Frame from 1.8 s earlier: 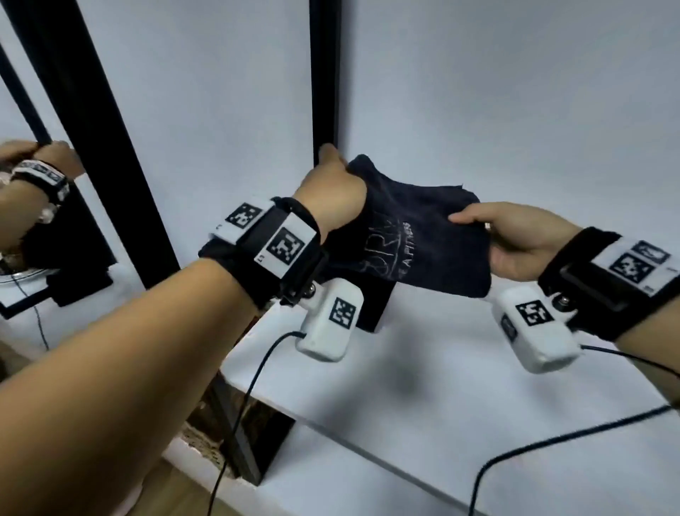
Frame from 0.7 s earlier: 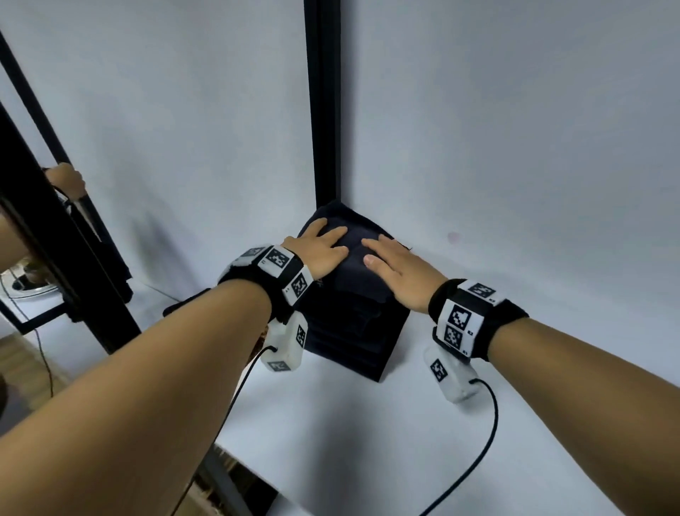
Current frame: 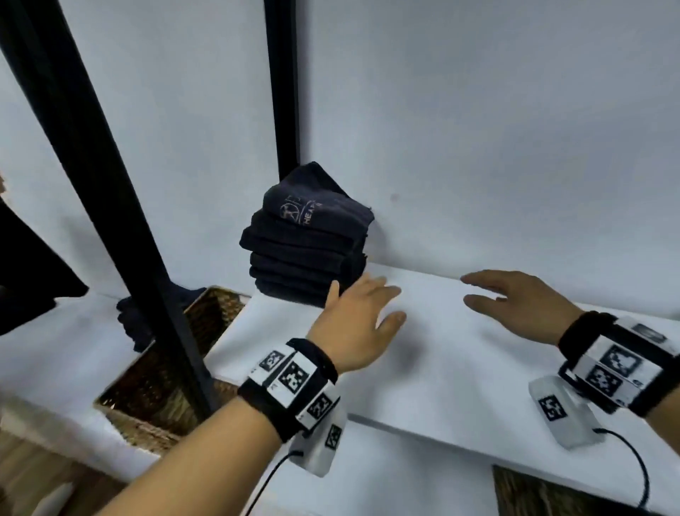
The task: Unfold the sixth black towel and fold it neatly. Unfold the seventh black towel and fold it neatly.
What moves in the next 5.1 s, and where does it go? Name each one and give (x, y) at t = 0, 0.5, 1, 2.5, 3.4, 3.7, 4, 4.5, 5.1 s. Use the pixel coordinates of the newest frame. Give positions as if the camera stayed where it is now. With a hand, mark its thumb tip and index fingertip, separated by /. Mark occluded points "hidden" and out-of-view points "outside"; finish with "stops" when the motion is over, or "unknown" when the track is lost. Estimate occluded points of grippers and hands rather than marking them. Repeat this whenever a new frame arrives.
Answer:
black towel with white logo: hidden outside outside (594, 457) (554, 396) (566, 394) (570, 406) (587, 439) outside
left hand: (403, 312)/(401, 287) outside outside (552, 381)/(552, 360) (463, 275)/(467, 262) (474, 351)/(482, 317) (479, 335)/(495, 306) (514, 498)/outside outside
right hand: (464, 298)/(457, 279) outside outside outside/(668, 418) (523, 314)/(525, 289) (537, 314)/(533, 287) (636, 385)/(630, 357) outside outside

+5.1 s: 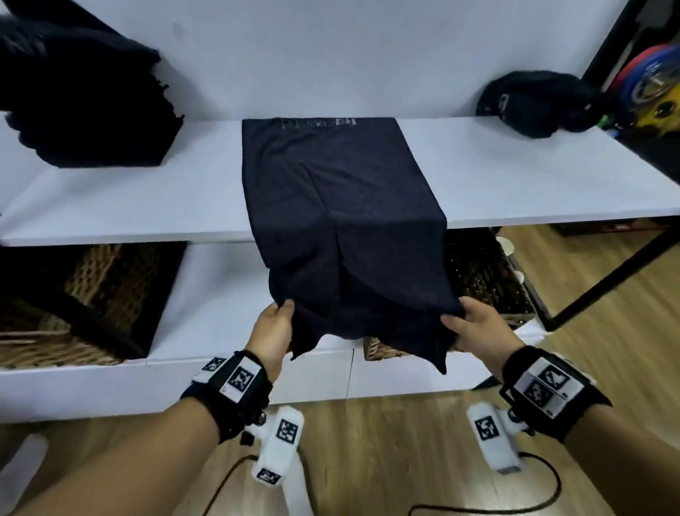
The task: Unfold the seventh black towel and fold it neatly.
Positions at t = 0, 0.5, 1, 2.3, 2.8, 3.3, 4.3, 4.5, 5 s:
black towel with white logo: (351, 239) (351, 301) (336, 212) (321, 127) (313, 7) outside (336, 156) (336, 148) (327, 160)
left hand: (288, 302)/(303, 301) (239, 432)/(239, 416) (156, 274)/(175, 232) (235, 174)/(225, 156) outside outside (212, 200)/(218, 193) (221, 159)/(222, 163) (243, 143)/(247, 135)
right hand: (443, 320)/(435, 313) (460, 414)/(471, 387) (544, 237)/(515, 209) (417, 165)/(418, 159) outside outside (464, 168)/(458, 178) (455, 164)/(450, 160) (395, 128)/(393, 120)

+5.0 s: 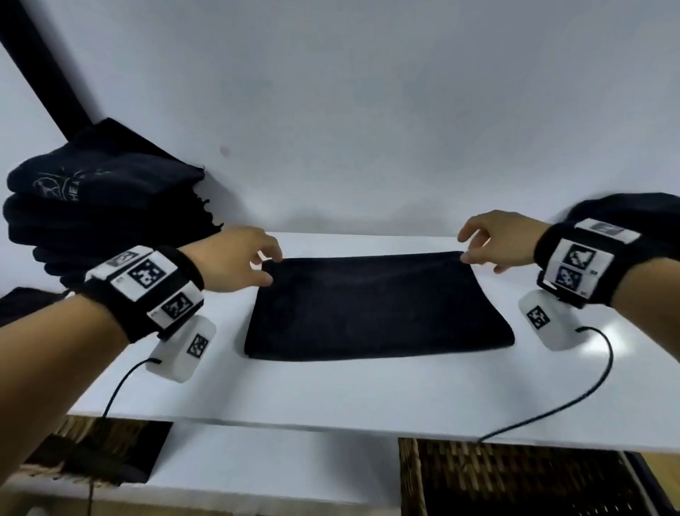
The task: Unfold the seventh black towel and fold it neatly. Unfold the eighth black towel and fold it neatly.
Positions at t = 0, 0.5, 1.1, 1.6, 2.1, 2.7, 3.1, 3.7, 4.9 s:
black towel with white logo: (374, 306) (375, 331) (371, 341) (365, 304) (362, 304) (340, 287) (114, 128) (89, 159) (89, 159)
left hand: (275, 285)/(281, 271) (279, 298)/(299, 282) (344, 441)/(359, 409) (308, 265)/(313, 270) (309, 273)/(286, 292) (287, 267)/(278, 274) (45, 80)/(36, 88) (73, 156)/(86, 142) (636, 308)/(623, 279)
right hand: (461, 266)/(459, 253) (432, 411)/(424, 393) (475, 450)/(439, 397) (414, 280)/(402, 284) (401, 286)/(413, 290) (364, 284)/(363, 285) (151, 138)/(159, 135) (99, 177)/(109, 158) outside

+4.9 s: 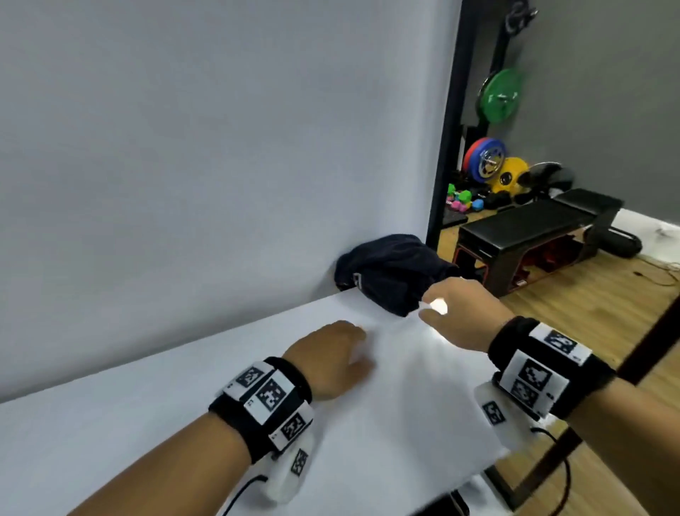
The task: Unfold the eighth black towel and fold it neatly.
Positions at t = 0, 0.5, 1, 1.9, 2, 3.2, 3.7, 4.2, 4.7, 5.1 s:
black towel with white logo: (393, 271) (383, 281) (345, 326) (115, 456) (116, 425) (214, 346) (216, 436) (170, 478) outside outside
left hand: (373, 360)/(368, 329) (377, 362)/(368, 312) (311, 363)/(304, 364) outside outside outside outside outside outside outside
right hand: (419, 311)/(423, 302) (408, 291)/(402, 286) (370, 358)/(370, 363) (277, 337)/(274, 352) (283, 319)/(265, 323) (473, 285)/(451, 285) (479, 387)/(507, 408) (347, 387)/(354, 373) outside outside

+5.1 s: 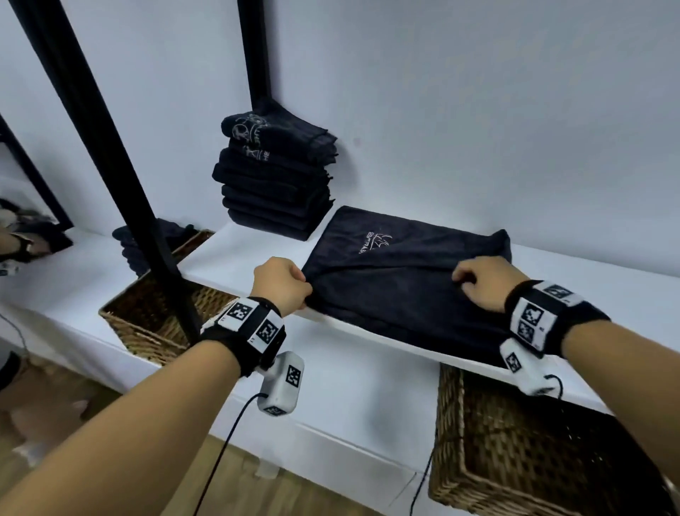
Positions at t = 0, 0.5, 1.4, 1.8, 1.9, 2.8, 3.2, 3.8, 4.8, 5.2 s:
black towel with white logo: (409, 279) (444, 301) (457, 313) (445, 324) (445, 326) (444, 299) (446, 315) (456, 293) (447, 274) (445, 273)
left hand: (304, 286)/(305, 284) (362, 265)/(355, 263) (356, 224)/(360, 222) (353, 239)/(352, 233) (357, 241)/(355, 230) (341, 326)/(327, 327) (327, 330)/(324, 326) (349, 228)/(361, 231) (368, 230)/(394, 217) (372, 235)/(380, 215)
right hand: (463, 290)/(451, 283) (517, 326)/(508, 301) (540, 218)/(534, 219) (509, 243)/(514, 249) (510, 247)/(517, 254) (553, 367)/(563, 357) (578, 408)/(567, 405) (601, 271)/(582, 288) (527, 261)/(527, 278) (536, 267)/(545, 276)

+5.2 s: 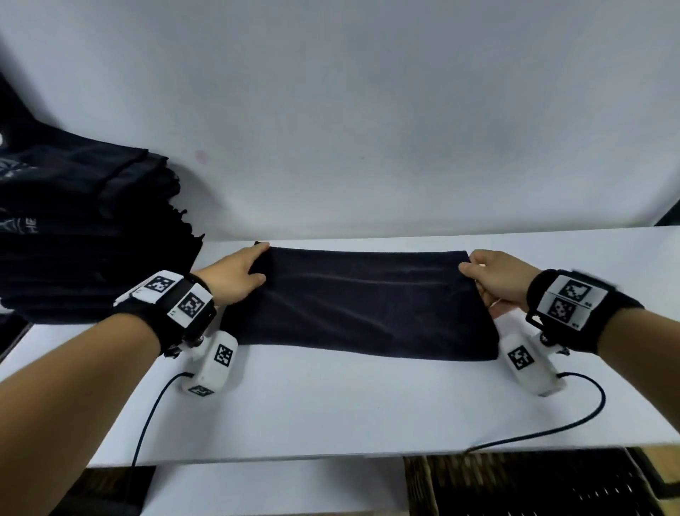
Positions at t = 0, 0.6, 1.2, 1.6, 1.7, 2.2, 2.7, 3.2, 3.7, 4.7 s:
black towel with white logo: (363, 302) (364, 328) (330, 382) (310, 371) (305, 357) (316, 313) (318, 292) (330, 303) (131, 131) (77, 160)
left hand: (262, 277)/(268, 245) (303, 346)/(294, 345) (247, 437)/(315, 388) (286, 456)/(296, 390) (274, 424)/(283, 388) (249, 291)/(247, 289) (252, 251)/(248, 253) (275, 287)/(269, 290) (15, 47)/outside (29, 175)/(23, 189)
right hand: (460, 267)/(472, 278) (447, 338)/(488, 357) (451, 492)/(412, 460) (354, 362)/(350, 362) (336, 337)/(339, 337) (338, 271)/(339, 263) (349, 257)/(351, 257) (349, 289)/(361, 295) (166, 114)/(168, 120) (80, 174)/(107, 217)

